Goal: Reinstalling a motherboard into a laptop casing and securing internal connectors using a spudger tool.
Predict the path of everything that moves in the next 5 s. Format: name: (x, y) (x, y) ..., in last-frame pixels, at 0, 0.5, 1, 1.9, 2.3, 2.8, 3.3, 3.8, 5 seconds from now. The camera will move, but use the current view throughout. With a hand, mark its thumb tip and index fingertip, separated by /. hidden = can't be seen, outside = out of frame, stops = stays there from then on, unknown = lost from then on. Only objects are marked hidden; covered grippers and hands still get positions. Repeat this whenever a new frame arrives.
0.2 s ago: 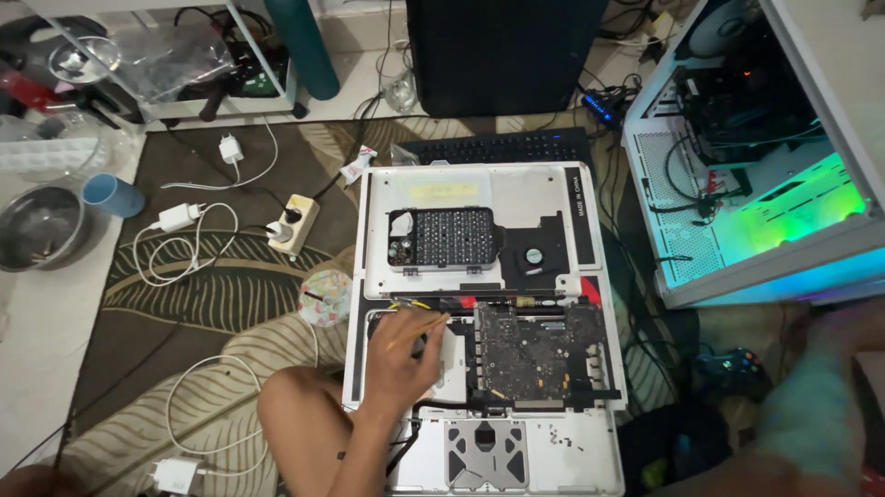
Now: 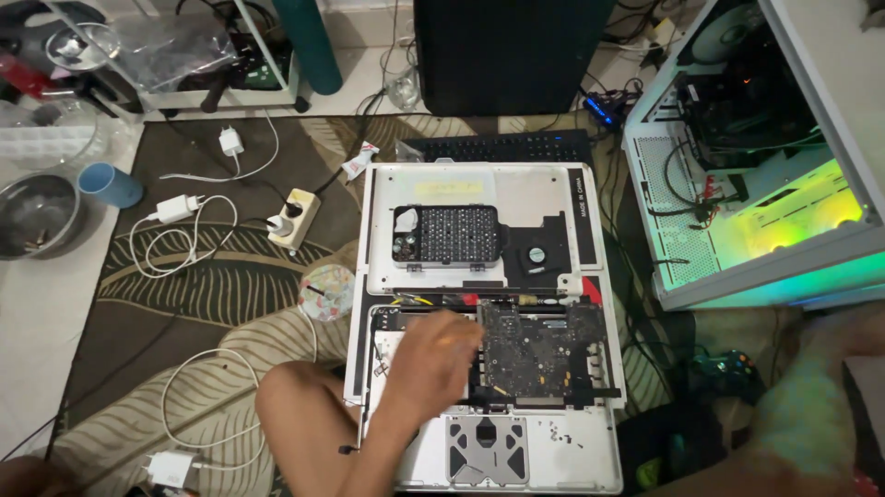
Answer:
small orange-handled brush: (471, 333) (523, 365) (548, 349) (544, 354) (554, 350) (576, 353) (586, 355) (613, 347) (653, 345)
left hand: (475, 343)/(482, 338) (506, 377)/(513, 365) (504, 353)/(491, 319) (513, 366)/(493, 319) (513, 365)/(494, 319) (514, 362)/(496, 320) (514, 357)/(490, 315) stops
right hand: (743, 466)/(750, 434) (538, 375)/(525, 361) (561, 370)/(551, 353) (557, 360)/(541, 353) (564, 366)/(551, 355) (586, 366)/(572, 360) (597, 375)/(588, 364) (621, 360)/(616, 348) (664, 350)/(651, 351)

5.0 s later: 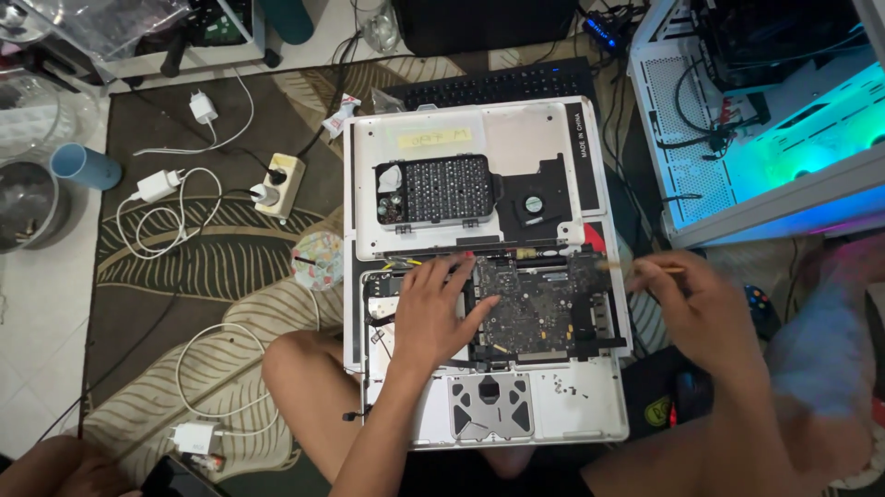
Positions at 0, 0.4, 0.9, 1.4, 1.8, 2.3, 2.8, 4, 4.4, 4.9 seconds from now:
small orange-handled brush: (639, 268) (632, 280) (632, 265) (625, 257) (620, 272) (603, 294) (598, 297) (567, 298) (554, 290) (539, 287)
right hand: (650, 272)/(637, 274) (647, 276)/(639, 277) (645, 268)/(633, 273) (645, 265)/(637, 261) (632, 268)/(623, 266) (608, 281)/(606, 298) (597, 285)/(594, 299) (574, 302)/(564, 307) (565, 305)/(553, 302) (551, 305)/(536, 299)

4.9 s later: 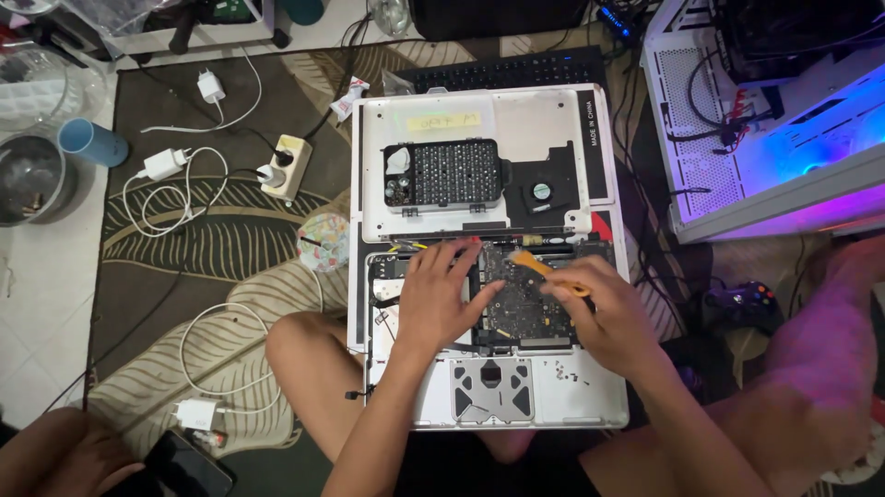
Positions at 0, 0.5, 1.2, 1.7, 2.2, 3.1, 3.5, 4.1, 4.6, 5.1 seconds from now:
small orange-handled brush: (548, 272) (533, 265) (534, 281) (531, 309) (536, 331) (545, 281) (556, 283) (554, 282) (541, 309) (562, 316)
left hand: (500, 287)/(479, 247) (500, 286)/(479, 245) (485, 276)/(479, 247) (471, 276)/(480, 252) stops
right hand: (560, 290)/(545, 284) (542, 276)/(530, 271) (543, 282)/(532, 283) (536, 312)/(531, 320) (535, 324)/(539, 338) (555, 292)/(544, 294) (563, 287)/(554, 290) (559, 291)/(550, 293) (547, 315)/(547, 327) (565, 328)/(569, 333)

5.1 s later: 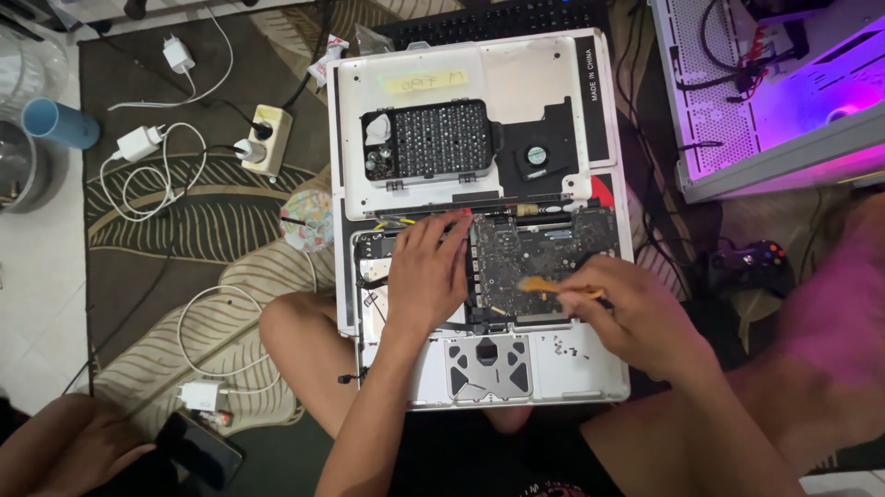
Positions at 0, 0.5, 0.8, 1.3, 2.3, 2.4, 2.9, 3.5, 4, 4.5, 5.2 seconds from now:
small orange-handled brush: (560, 289) (563, 273) (566, 257) (574, 254) (586, 296) (581, 288) (598, 283) (596, 269) (583, 265) (571, 253) (608, 260)
right hand: (563, 302)/(567, 306) (570, 283)/(568, 290) (571, 272)/(562, 269) (578, 266)/(569, 266) (584, 288)/(586, 304) (585, 286)/(585, 301) (597, 277)/(599, 291) (602, 277)/(603, 274) (590, 273)/(585, 280) (581, 267)/(568, 267) (616, 257)/(606, 260)

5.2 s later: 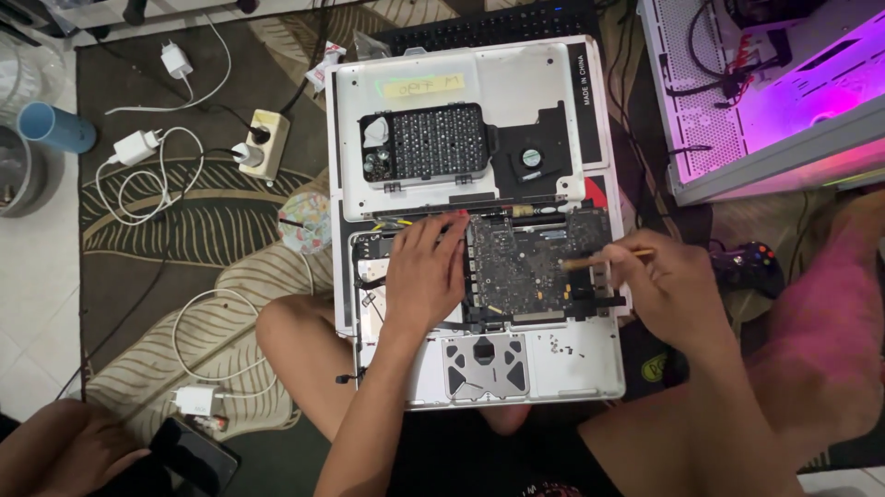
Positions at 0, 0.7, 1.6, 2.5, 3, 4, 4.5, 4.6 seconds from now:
small orange-handled brush: (604, 258) (616, 238) (657, 223) (623, 218) (608, 233) (581, 257) (569, 254) (566, 272)
right hand: (613, 255)/(603, 258) (631, 242)/(622, 243) (663, 226)/(656, 228) (633, 230)/(630, 222) (615, 243)/(613, 239) (589, 263)/(583, 268) (582, 259)/(575, 274) (575, 264)/(574, 284)

